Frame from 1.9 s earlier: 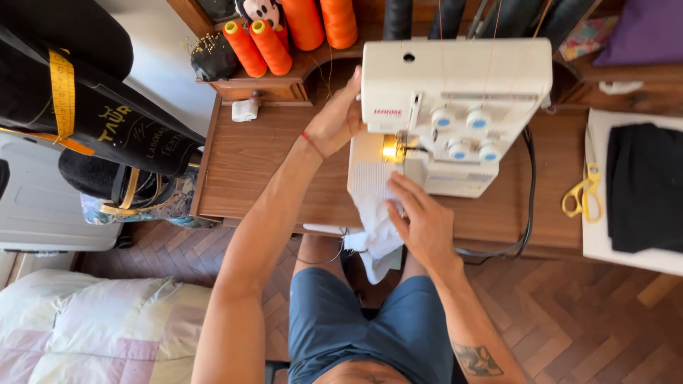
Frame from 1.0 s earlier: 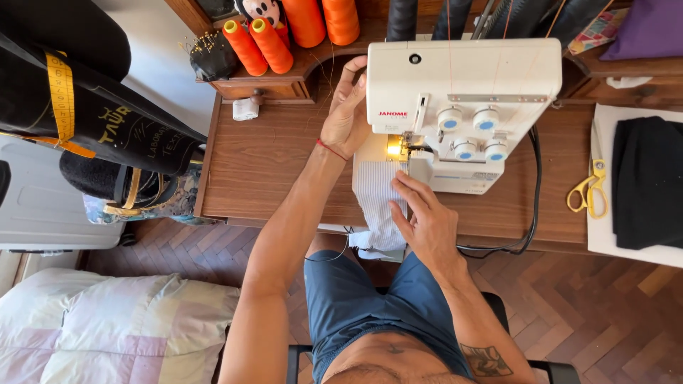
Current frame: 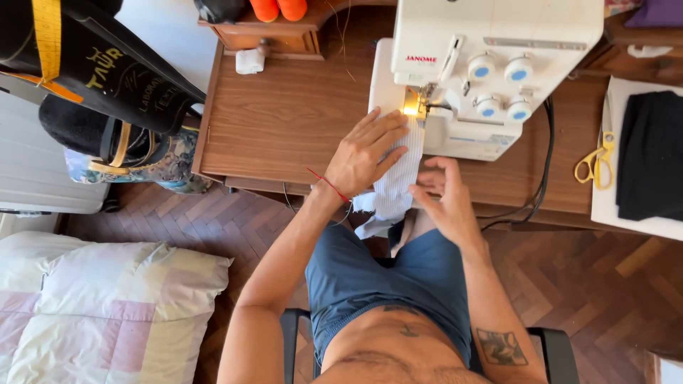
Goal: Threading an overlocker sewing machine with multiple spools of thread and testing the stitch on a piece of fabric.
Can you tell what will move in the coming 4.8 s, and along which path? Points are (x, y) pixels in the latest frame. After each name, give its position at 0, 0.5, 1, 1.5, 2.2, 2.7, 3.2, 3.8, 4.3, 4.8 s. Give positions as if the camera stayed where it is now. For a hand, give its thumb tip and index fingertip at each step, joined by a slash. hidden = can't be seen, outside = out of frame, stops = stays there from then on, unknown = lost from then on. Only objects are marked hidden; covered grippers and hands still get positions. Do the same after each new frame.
left hand: (410, 147)/(409, 131) (410, 141)/(412, 124) (405, 143)/(410, 124) (405, 145)/(412, 126) (407, 143)/(410, 114) (408, 140)/(414, 125) (405, 139)/(418, 125) (415, 136)/(412, 122) (417, 135)/(414, 116) (416, 138)/(414, 109)
right hand: (407, 188)/(429, 162) (403, 166)/(412, 149) (348, 61)/(352, 42) (426, 52)/(430, 37) (374, 115)/(384, 125) (398, 188)/(401, 181) (407, 199)/(402, 203) stops

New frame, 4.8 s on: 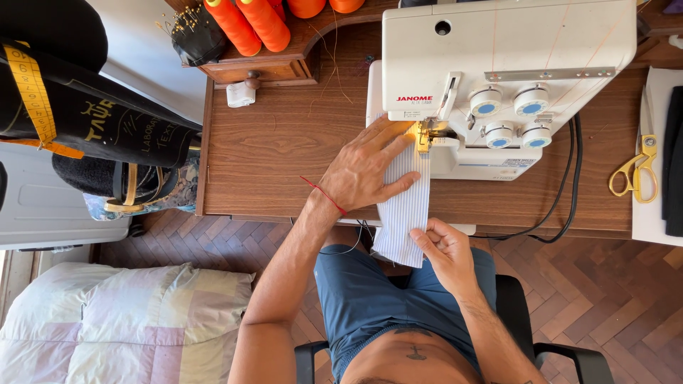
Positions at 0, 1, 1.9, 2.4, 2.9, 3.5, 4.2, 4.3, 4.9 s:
white striped fabric strip: (404, 198) (404, 192) (404, 185) (404, 181) (406, 182) (405, 180) (404, 177) stops
left hand: (420, 172)/(415, 141) (422, 169)/(411, 122) (427, 167)/(415, 102) (427, 163)/(415, 97) (425, 169)/(417, 118) (426, 184)/(420, 108) (428, 174)/(420, 95) stops

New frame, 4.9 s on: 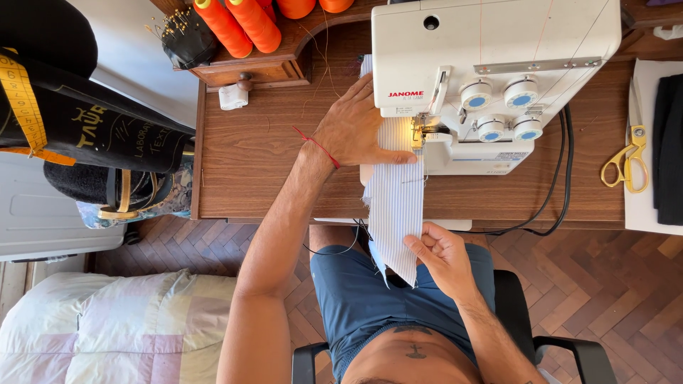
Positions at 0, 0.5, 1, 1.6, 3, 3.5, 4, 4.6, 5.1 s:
white striped fabric strip: (397, 171) (397, 170) (398, 177) (398, 171) (393, 167) (394, 161) (394, 158) (395, 154) (393, 151)
thin sewing pin: (412, 180) (412, 180) (413, 173) hidden (271, 121) stops
left hand: (418, 168)/(412, 91) (415, 156)/(400, 107) (414, 167)/(409, 166) (391, 152)/(391, 154) (417, 180)/(409, 108) (422, 178)/(409, 97) (417, 171)/(415, 94) stops
right hand: (407, 237)/(404, 239) (410, 236)/(406, 238) (412, 236)/(407, 235) (411, 239)/(407, 238) (410, 243)/(407, 241) (409, 244)/(407, 242) (408, 246)/(407, 246) (417, 238)/(418, 221) (503, 164)/(529, 166)

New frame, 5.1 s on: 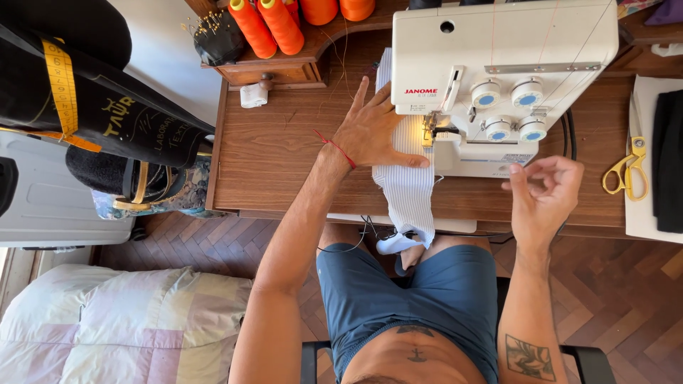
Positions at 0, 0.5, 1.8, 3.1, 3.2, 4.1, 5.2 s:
white striped fabric strip: (407, 150) (407, 151) (407, 151) (405, 152) (405, 152) (405, 150) (409, 166)
white overlocker front looper cover: (489, 159) (489, 159) (489, 159) (480, 189) (479, 195) stops
left hand: (428, 168)/(428, 96) (427, 168)/(429, 97) (431, 170)/(430, 94) (427, 167)/(428, 97) (427, 167)/(428, 97) (426, 167)/(426, 96) (403, 156)/(408, 139)
right hand: (512, 166)/(536, 168) (551, 154)/(566, 153) (541, 134)/(550, 98) (459, 206)/(556, 182) (456, 214)/(548, 184) (440, 166)/(442, 151) (392, 199)/(388, 188)

